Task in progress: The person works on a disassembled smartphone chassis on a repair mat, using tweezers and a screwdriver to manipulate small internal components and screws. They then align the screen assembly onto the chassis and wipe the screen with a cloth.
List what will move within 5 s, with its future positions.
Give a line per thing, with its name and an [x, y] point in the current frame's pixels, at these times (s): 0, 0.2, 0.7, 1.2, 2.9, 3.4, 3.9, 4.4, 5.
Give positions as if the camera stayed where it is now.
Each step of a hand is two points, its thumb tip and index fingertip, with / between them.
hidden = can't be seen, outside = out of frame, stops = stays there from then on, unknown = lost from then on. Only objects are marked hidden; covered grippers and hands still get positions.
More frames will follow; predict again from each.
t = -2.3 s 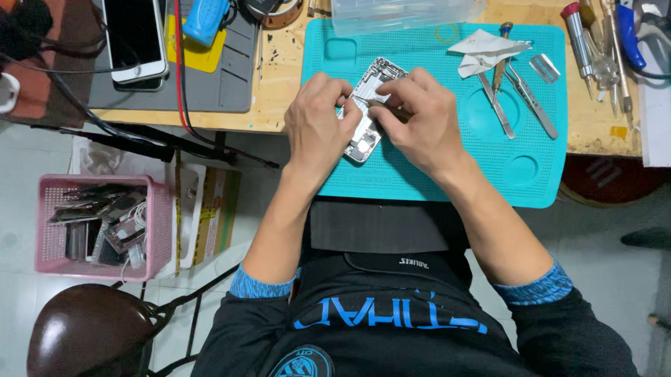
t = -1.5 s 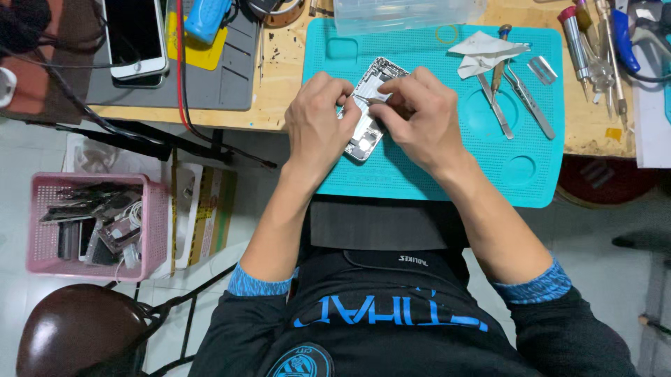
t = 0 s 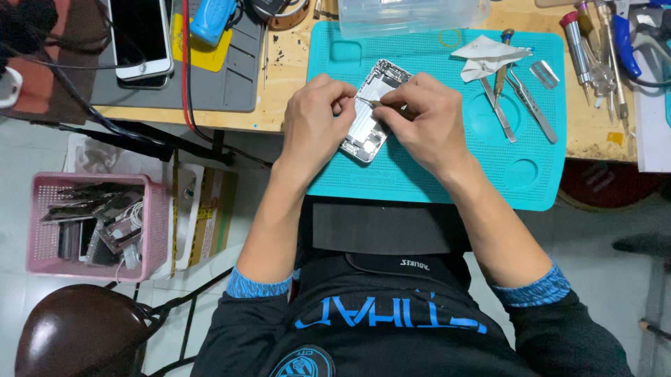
open silver smartphone chassis: [374, 110] [374, 110] [379, 109] [386, 112] [396, 112] [392, 107] stops
brass-handled precision screwdriver: [398, 109] [402, 108] [442, 79] outside hidden [478, 10] [465, 81] [462, 92] [455, 102]
left hand: [351, 101]/[353, 93] [352, 102]/[354, 93] [358, 98]/[355, 95] [374, 91]/[368, 90] [405, 108]/[387, 88] [397, 74]/[386, 51] [407, 97]/[404, 80] [399, 102]/[396, 94] [395, 103]/[389, 96]
right hand: [379, 110]/[385, 102] [383, 109]/[388, 98] [418, 73]/[422, 62] [439, 1]/outside unknown

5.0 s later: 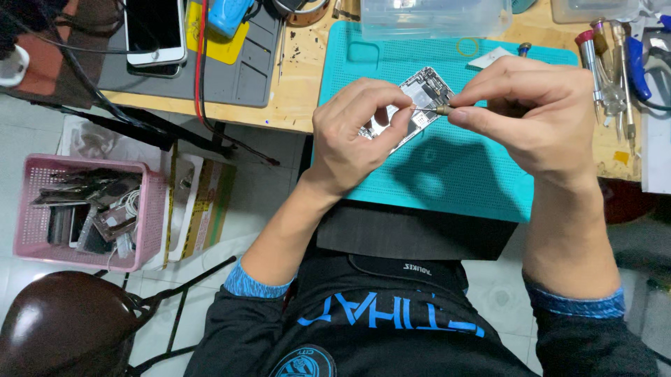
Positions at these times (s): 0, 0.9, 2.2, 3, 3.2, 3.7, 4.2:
brass-handled precision screwdriver: [468, 111] [463, 111] [479, 86] [430, 114] [431, 112] [449, 103] [423, 112]
left hand: [408, 108]/[403, 101] [404, 109]/[399, 102] [397, 19]/[391, 13] [375, 108]/[372, 99] [382, 105]/[373, 100] [382, 89]/[377, 85] [382, 89]/[381, 78]
right hand: [456, 116]/[461, 98] [452, 115]/[457, 99] [462, 84]/[469, 78] [414, 113]/[416, 102] [415, 110]/[419, 99] [430, 101]/[435, 92] [407, 111]/[409, 101]

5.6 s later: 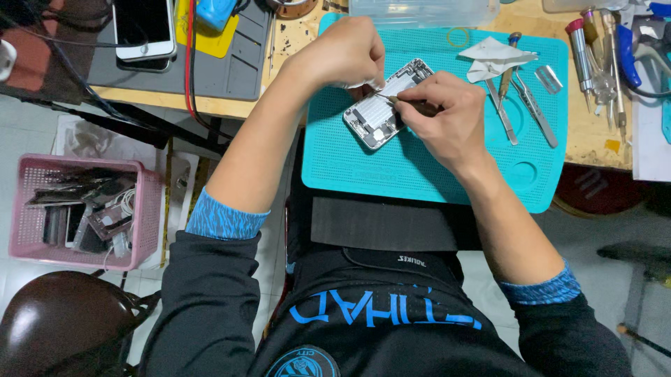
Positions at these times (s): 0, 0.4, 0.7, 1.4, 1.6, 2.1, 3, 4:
open silver smartphone chassis: [391, 103] [392, 103] [393, 98] [394, 88] [393, 86] stops
brass-handled precision screwdriver: [418, 105] [418, 105] [415, 105] [410, 95] [408, 93] stops
left hand: [378, 84]/[371, 81] [375, 76]/[375, 68] [387, 137]/[370, 64] [399, 133]/[366, 60] [399, 132]/[363, 59] [399, 131]/[362, 62] stops
right hand: [400, 104]/[402, 94] [400, 104]/[403, 94] [400, 105]/[400, 93] [394, 99]/[396, 86] [391, 94]/[395, 82] [391, 90]/[397, 82] [387, 90]/[396, 79] [386, 96]/[394, 87]

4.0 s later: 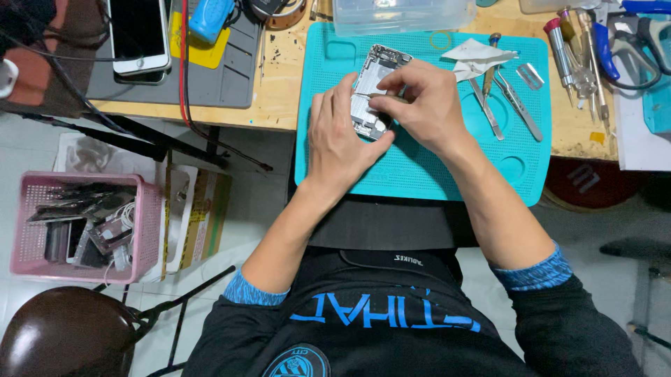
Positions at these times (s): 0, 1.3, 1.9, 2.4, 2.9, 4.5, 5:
open silver smartphone chassis: [377, 92] [403, 90] [393, 96] [393, 96] [397, 93] [382, 92] [379, 93]
brass-handled precision screwdriver: [395, 95] [507, 38] [459, 28] [427, 21] hidden [438, 96] [477, 18]
left hand: [389, 133]/[353, 73] [401, 122]/[399, 50] [374, 53]/[370, 27] [350, 46]/[346, 20] [400, 125]/[386, 60] [404, 104]/[399, 98] [389, 111]/[364, 76]
right hand: [377, 101]/[385, 92] [495, 41]/[497, 30] unknown

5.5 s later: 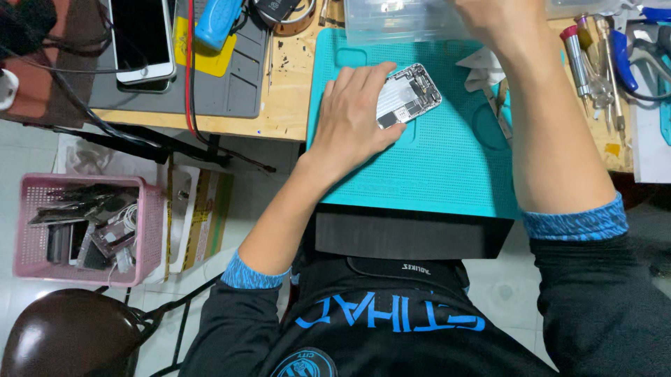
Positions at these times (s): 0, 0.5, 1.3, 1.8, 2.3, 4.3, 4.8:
open silver smartphone chassis: [392, 102] [389, 105] [389, 105] [389, 105] [389, 105] [359, 93] [379, 70]
brass-handled precision screwdriver: hidden hidden [465, 96] [502, 62] [495, 62] [435, 97] [435, 97]
left hand: [399, 127]/[391, 65] [396, 88]/[380, 57] [410, 109]/[403, 97] unknown

